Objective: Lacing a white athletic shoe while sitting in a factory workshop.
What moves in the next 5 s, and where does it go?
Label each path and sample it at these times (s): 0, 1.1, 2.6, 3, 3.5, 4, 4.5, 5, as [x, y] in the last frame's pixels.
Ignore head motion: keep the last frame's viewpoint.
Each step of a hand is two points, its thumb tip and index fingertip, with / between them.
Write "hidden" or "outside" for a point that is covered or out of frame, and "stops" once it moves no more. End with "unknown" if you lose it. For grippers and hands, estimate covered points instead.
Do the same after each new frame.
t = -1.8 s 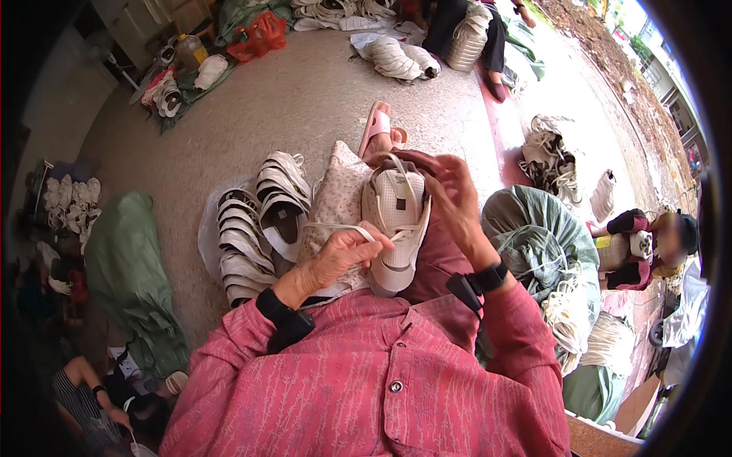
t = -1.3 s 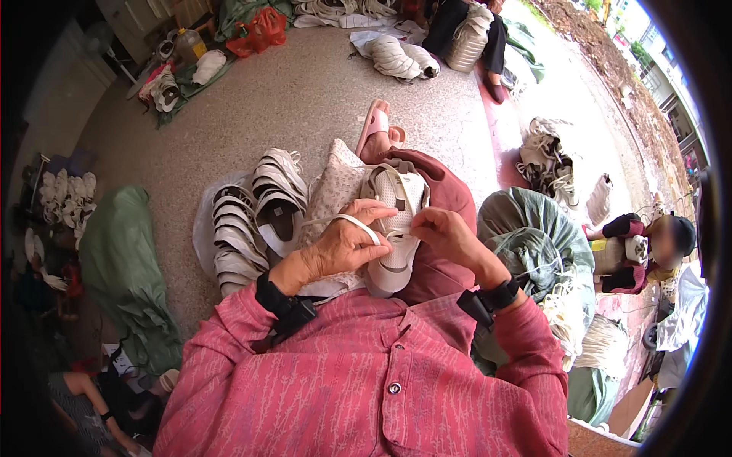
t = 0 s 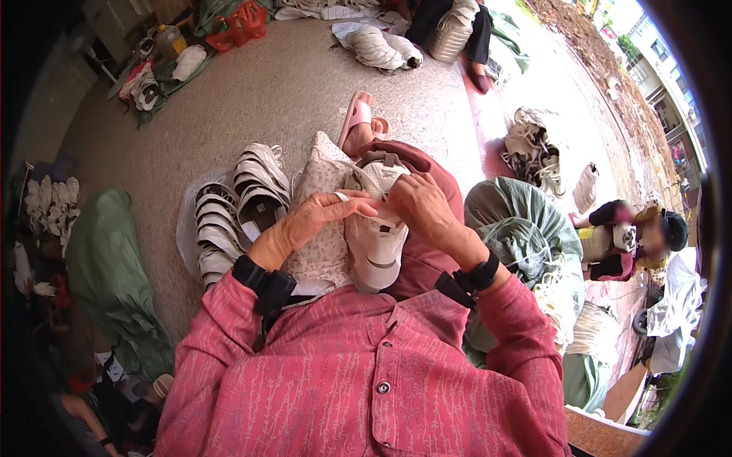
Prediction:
white athletic shoe: [377, 226] [382, 221] [392, 218] [389, 224] [388, 225] [380, 227] [376, 226] [373, 227]
white shoelace: [375, 215] [371, 222] [372, 225] [369, 217] [369, 224] [367, 227] [362, 224] [357, 224]
left hand: [354, 203]/[371, 218] [130, 209]/[136, 198] [362, 220]/[358, 226] [363, 219]/[376, 192] [353, 231]/[362, 206] [356, 228]/[349, 212] [347, 233]/[347, 217] [346, 234]/[350, 204]
right hand: [385, 211]/[393, 200] [540, 264]/[539, 268] [371, 226]/[373, 226] [382, 223]/[377, 217] [377, 218]/[371, 211] [364, 219]/[359, 212] [366, 214]/[364, 212] [366, 210]/[366, 211]

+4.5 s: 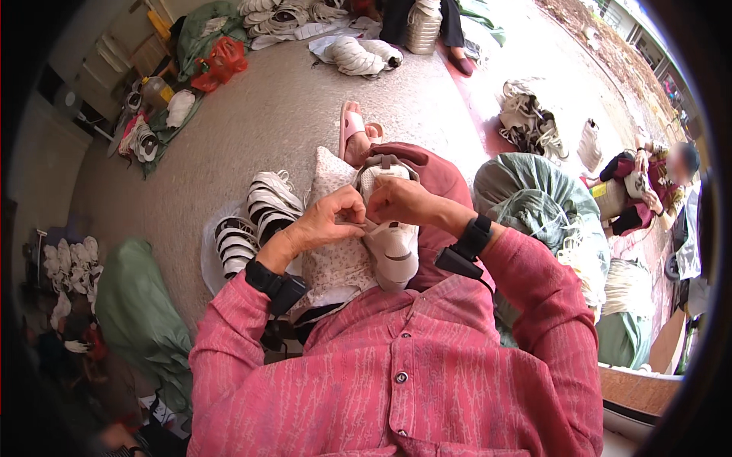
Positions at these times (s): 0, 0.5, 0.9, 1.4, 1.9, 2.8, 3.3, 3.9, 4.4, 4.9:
white shoelace: [375, 226] [370, 228] [365, 229] [370, 228] [392, 219] [407, 211] [409, 213] [389, 213] [406, 216] [407, 217]
left hand: [362, 238]/[359, 222] [362, 238]/[359, 210] [360, 240]/[354, 212] [359, 226]/[358, 219] [379, 232]/[372, 224] [391, 229]/[388, 224] [445, 285]/[443, 277] [297, 241]/[296, 246] [405, 204]/[406, 198] [404, 208]/[406, 203]
right hand: [378, 216]/[375, 215] [376, 213]/[376, 214] [373, 217]/[366, 211] [375, 221]/[372, 219] [398, 148]/[387, 159] [590, 133]/[593, 138] [596, 160]/[590, 152] [459, 176]/[454, 176] [421, 216]/[421, 218] [420, 212]/[421, 219]

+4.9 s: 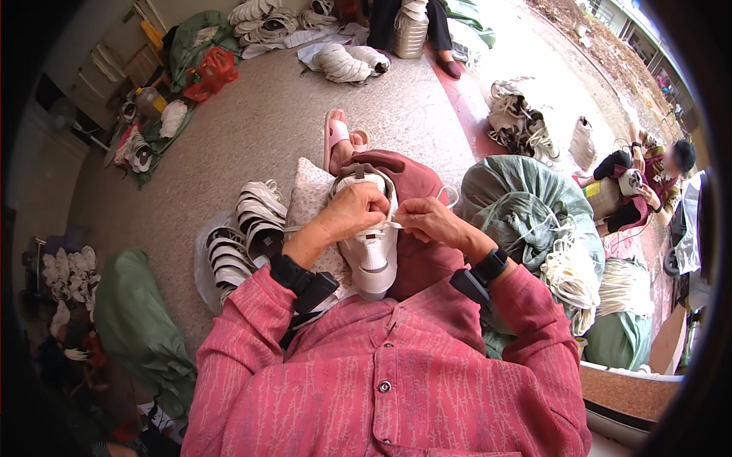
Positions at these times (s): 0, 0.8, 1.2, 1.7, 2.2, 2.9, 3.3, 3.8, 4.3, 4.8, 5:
white shoelace: [384, 225] [390, 222] [365, 217] [371, 221] [369, 219] [363, 224] [359, 221] [372, 223] [339, 229] [349, 230] [349, 231]
left hand: [382, 216]/[383, 211] [381, 210]/[382, 205] [201, 95]/[198, 93] [357, 206]/[356, 191] [361, 207]/[350, 197] [331, 243]/[338, 253] [254, 215]/[264, 214] [178, 235]/[182, 222] [177, 225]/[190, 216] [335, 223]/[338, 223] [339, 225]/[339, 224]
right hand: [398, 220]/[400, 227] [396, 209]/[391, 199] [389, 194]/[388, 192] [401, 214]/[399, 211] [394, 220]/[387, 202] [374, 187]/[380, 192] [485, 163]/[476, 189] [489, 231]/[488, 233] [369, 233]/[365, 222] [360, 233]/[359, 227] [358, 232]/[358, 227]

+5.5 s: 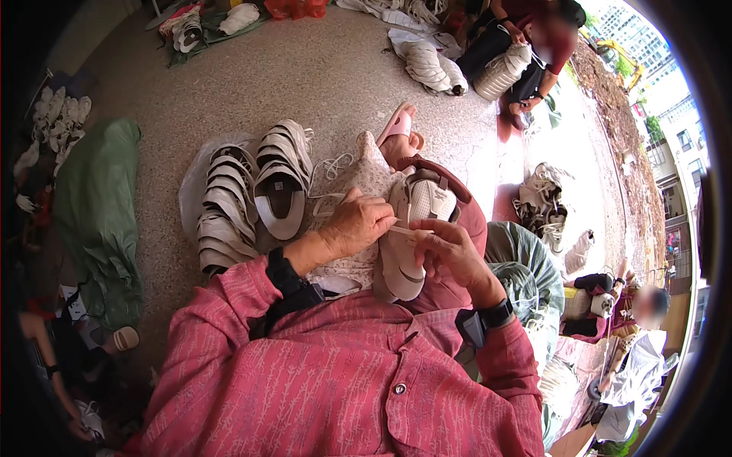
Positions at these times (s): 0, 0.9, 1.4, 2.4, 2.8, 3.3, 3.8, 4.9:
white athletic shoe: [409, 234] [410, 235] [410, 237] [415, 236] [413, 237] [420, 237] [426, 239] [426, 239]
white shoelace: [403, 230] [403, 231] [405, 232] [437, 229] [437, 225] [445, 231] [450, 238] [429, 235]
left hand: [394, 222]/[386, 221] [397, 222]/[418, 200] [390, 223]/[396, 209] [410, 230]/[406, 229] [413, 221]/[424, 212] [427, 228]/[432, 220] [436, 209]/[423, 226] [361, 170]/[369, 174]
right hand: [421, 234]/[412, 229] [421, 222]/[419, 215] [409, 221]/[409, 216] [588, 209]/[588, 219] [582, 223]/[581, 227] [573, 241]/[575, 232] [533, 225]/[528, 220] [558, 291]/[557, 280]

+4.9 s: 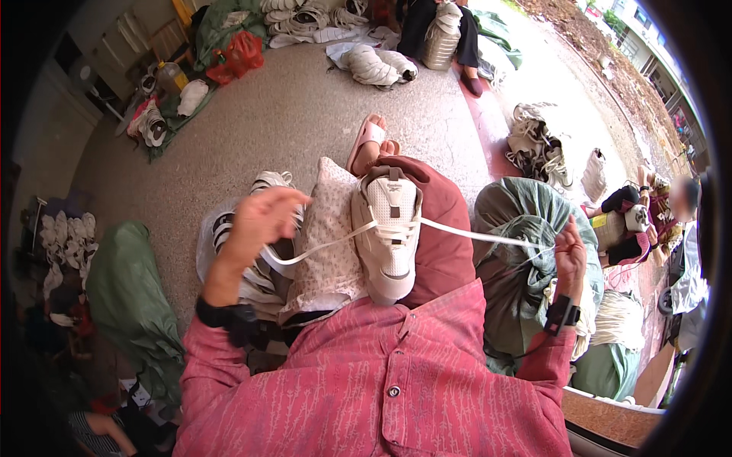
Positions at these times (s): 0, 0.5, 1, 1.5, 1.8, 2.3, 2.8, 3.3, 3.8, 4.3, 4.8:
left hand: [294, 201]/[306, 201] [379, 213]/[377, 210] [378, 212]/[372, 211] [379, 216]/[376, 215] [386, 214]/[384, 213] [382, 211]/[381, 207] [383, 215]/[382, 208] [384, 218]/[384, 211] [383, 217]/[380, 210] [377, 215]/[374, 210] [221, 210]/[212, 198]
right hand: [574, 226]/[570, 215] [423, 216]/[420, 213] [413, 216]/[414, 214] [409, 221]/[409, 219] [405, 221]/[406, 218] [409, 223]/[403, 215] [412, 219]/[417, 210] [406, 217]/[403, 210] [409, 215]/[407, 211] [423, 211]/[420, 202] [520, 222]/[513, 224]

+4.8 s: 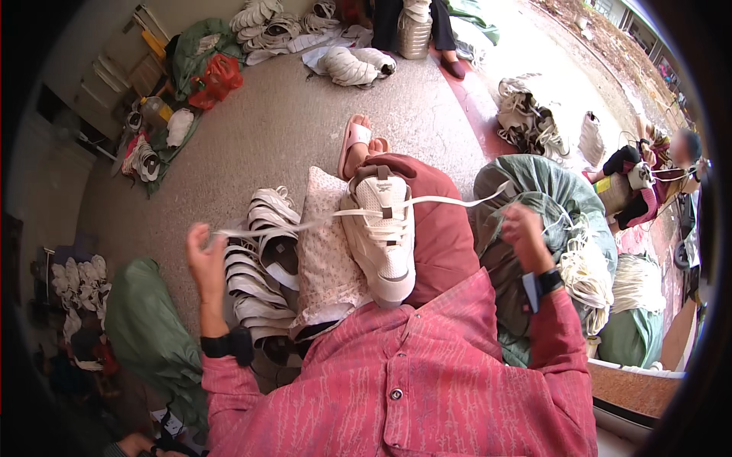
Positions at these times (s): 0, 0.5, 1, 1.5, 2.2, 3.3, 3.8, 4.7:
left hand: [218, 236]/[207, 225] [371, 218]/[364, 208] [363, 235]/[357, 235] [281, 277]/[281, 289] [393, 208]/[394, 203] [395, 216]/[394, 213] [397, 215]/[393, 211] [320, 235]/[317, 239]
right hand: [519, 203]/[512, 206] [421, 200]/[412, 197] [435, 206]/[423, 212] [545, 220]/[539, 217] [419, 206]/[415, 207] [408, 213]/[408, 220] [411, 208]/[407, 201] [418, 209]/[415, 206]

